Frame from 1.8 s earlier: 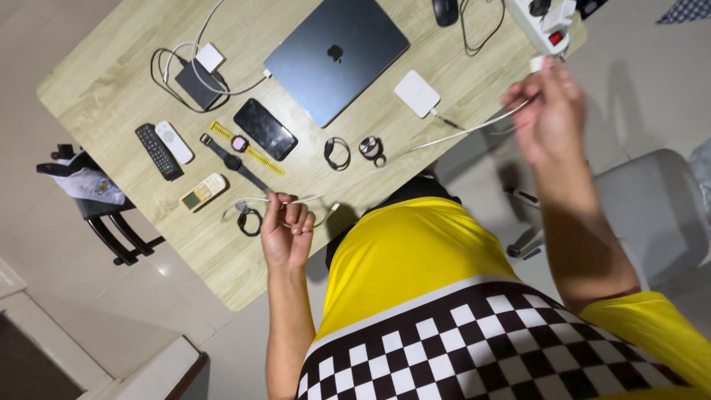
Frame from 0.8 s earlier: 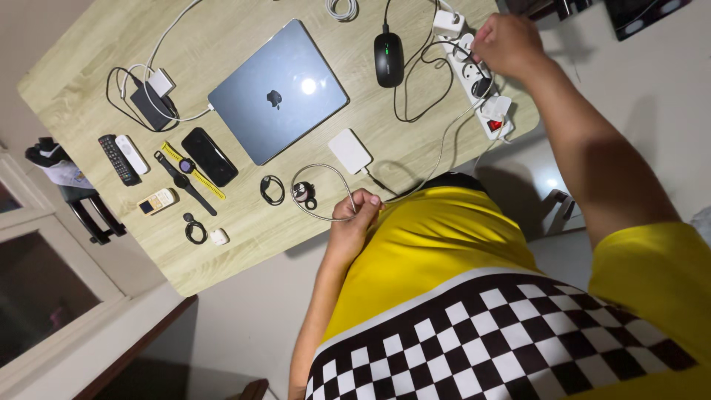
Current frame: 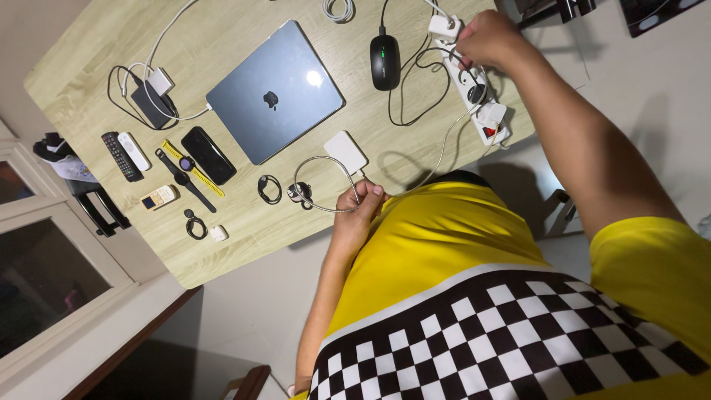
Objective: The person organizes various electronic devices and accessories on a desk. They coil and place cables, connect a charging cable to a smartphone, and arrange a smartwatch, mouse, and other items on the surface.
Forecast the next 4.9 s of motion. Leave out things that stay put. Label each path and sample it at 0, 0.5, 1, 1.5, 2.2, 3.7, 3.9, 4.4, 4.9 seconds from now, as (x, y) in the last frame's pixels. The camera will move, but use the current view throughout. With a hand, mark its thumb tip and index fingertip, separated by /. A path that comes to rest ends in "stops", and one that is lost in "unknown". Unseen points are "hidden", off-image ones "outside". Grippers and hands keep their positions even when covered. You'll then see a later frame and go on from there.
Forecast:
white phone charging cable: (355, 201) (358, 200) (358, 202) (313, 220) (309, 203) (250, 186) (250, 186) (231, 199) (238, 239)
black smartphone: (208, 156) (208, 156) (208, 156) (208, 156) (208, 156) (208, 156) (197, 136) (183, 163) (179, 214)
left hand: (380, 188)/(383, 201) (384, 185)/(388, 200) (381, 186)/(384, 193) (348, 206)/(336, 201) (276, 253)/(281, 246) (215, 155)/(178, 157) (224, 151)/(191, 151) (173, 164)/(191, 163) (169, 217)/(187, 209)
right hand: (462, 48)/(462, 49) (459, 45)/(459, 40) (448, 52)/(461, 32) (358, 209)/(352, 205) (352, 204)/(338, 168) (260, 243)/(259, 243) (259, 241)/(260, 241) (242, 239)/(247, 249) (231, 259)/(240, 264)

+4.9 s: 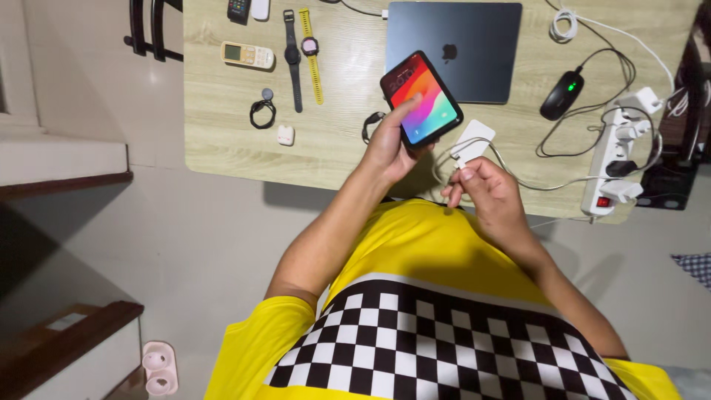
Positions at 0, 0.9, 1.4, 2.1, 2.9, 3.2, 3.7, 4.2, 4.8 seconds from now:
white phone charging cable: (498, 156) (695, 214) outside (658, 182) (566, 209) (558, 196) (562, 183) (561, 181) (556, 180)
black smartphone: (421, 99) (557, 137) (638, 142) outside (582, 114) (580, 101) (598, 91) (609, 87) (613, 91)
black mouse with green light: (562, 96) (562, 96) (562, 96) (562, 96) (562, 96) (562, 96) (603, 96) (628, 93) (651, 102)
left hand: (417, 94)/(431, 99) (527, 141)/(525, 139) (578, 147)/(572, 147) (511, 190)/(518, 182) (490, 199)/(485, 212) (485, 198)/(484, 205) (498, 189)/(491, 200) (498, 188)/(486, 189) (493, 190)/(480, 190)
right hand: (464, 171)/(455, 182) (537, 199)/(530, 205) (585, 202)/(568, 194) (655, 160)/(659, 144) (535, 145)/(527, 144) (532, 131)/(525, 129) (547, 122)/(542, 119) (541, 126)/(549, 112) (539, 134)/(563, 115)

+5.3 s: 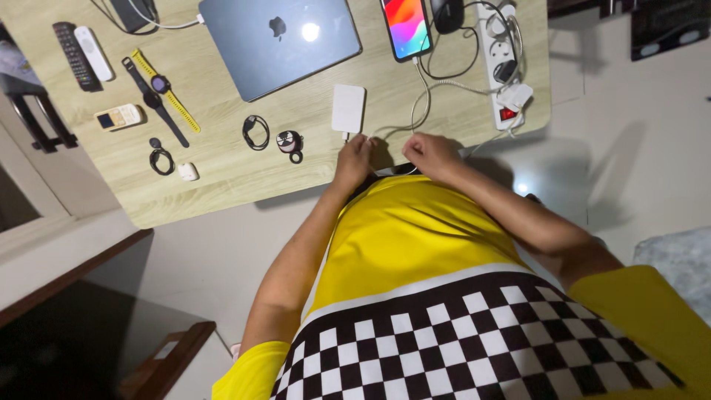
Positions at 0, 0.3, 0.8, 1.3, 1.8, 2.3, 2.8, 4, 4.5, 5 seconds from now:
white phone charging cable: (409, 129) (384, 103) (404, 92) (392, 94) (362, 101) stops
white power bank: (348, 108) (348, 108) (348, 108) (348, 108) (348, 108) (347, 102) (351, 148) (372, 103) (284, 138) (297, 172)
cream cable with dark connector: (483, 144) (483, 144) (483, 144) (483, 144) (483, 144) (483, 144) (483, 144) (394, 139) (416, 141) (399, 134)
left hand: (368, 141)/(372, 146) (346, 99)/(359, 98) (332, 113)/(345, 118) (329, 149)/(341, 151) (339, 143)/(345, 145) (365, 118)/(330, 111) (357, 152)/(359, 151) (370, 107)/(379, 114) (289, 144)/(296, 144) (302, 175)/(312, 176)
right hand: (403, 151)/(409, 149) (406, 155)/(412, 145) (433, 25)/(431, 30) (413, 46)/(427, 11) (401, 162)/(408, 162) (418, 156)/(420, 154) (397, 159)/(397, 160) (392, 135)/(383, 147) (399, 58)/(393, 64) outside

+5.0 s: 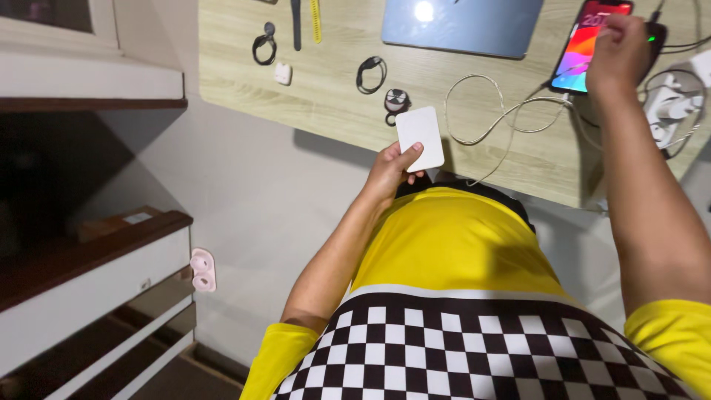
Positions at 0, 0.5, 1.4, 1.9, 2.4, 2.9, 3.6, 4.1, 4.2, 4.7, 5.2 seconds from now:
white power bank: (420, 139) (405, 123) (322, 73) outside outside stops
cream cable with dark connector: (500, 161) (531, 197) (531, 197) (531, 197) (531, 197) (531, 197) (531, 197) (550, 202) (550, 202) (548, 201) (575, 168)
left hand: (420, 144)/(424, 151) (404, 133)/(410, 135) (299, 108)/(310, 101) (252, 116)/(267, 121) (248, 109)/(266, 116) (327, 101)/(334, 107) (624, 212)/(698, 195) (641, 199)/outside (642, 200)/outside (641, 199)/outside (690, 203)/(684, 232)
right hand: (606, 27)/(608, 12) (515, 121)/(519, 111) (326, 91)/(334, 83) outside outside (444, 117)/(450, 108) outside outside outside outside (699, 251)/(681, 220)

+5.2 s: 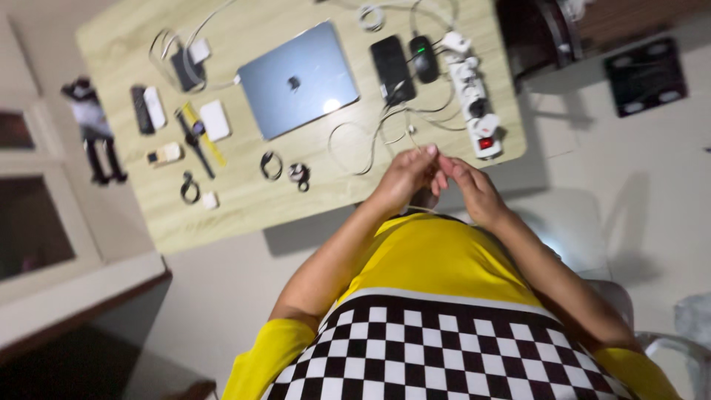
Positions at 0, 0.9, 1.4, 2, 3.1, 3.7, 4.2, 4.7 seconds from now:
cream cable with dark connector: (424, 167) (321, 207) (279, 188) (262, 185) (285, 219) (296, 212) (296, 194) (304, 201)
left hand: (428, 148)/(447, 164) (182, 244)/(192, 233) (138, 204)/(166, 212) (102, 203)/(140, 216) (139, 212)/(148, 248) (160, 215)/(175, 223) (147, 198)/(162, 215) (166, 201)/(184, 214)
right hand: (455, 170)/(439, 159) (245, 216)/(244, 215) (201, 239)/(210, 244) (170, 241)/(183, 241) (155, 224)/(155, 219) (163, 211)/(167, 204) (162, 209)/(160, 188) (202, 222)/(198, 219)

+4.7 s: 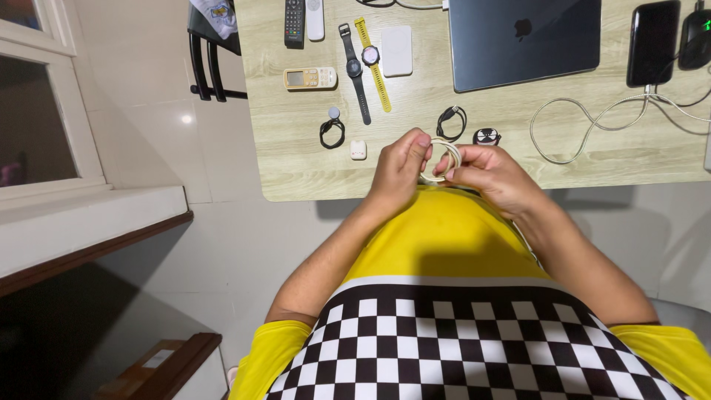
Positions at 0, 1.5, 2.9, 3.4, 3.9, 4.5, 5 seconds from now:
cream cable with dark connector: (440, 160) (396, 113) (421, 149) (421, 175) stops
left hand: (426, 138)/(425, 158) (382, 110)/(390, 125) (404, 118)/(405, 156) (421, 132)/(413, 174) (424, 138)/(416, 169) (425, 154)/(425, 171) (421, 156)/(419, 171)
right hand: (448, 173)/(443, 169) (452, 158)/(461, 136) (427, 159)/(441, 124) (427, 169)/(428, 162) (423, 178)/(425, 169) (428, 169)/(428, 153) (428, 175)/(426, 175)

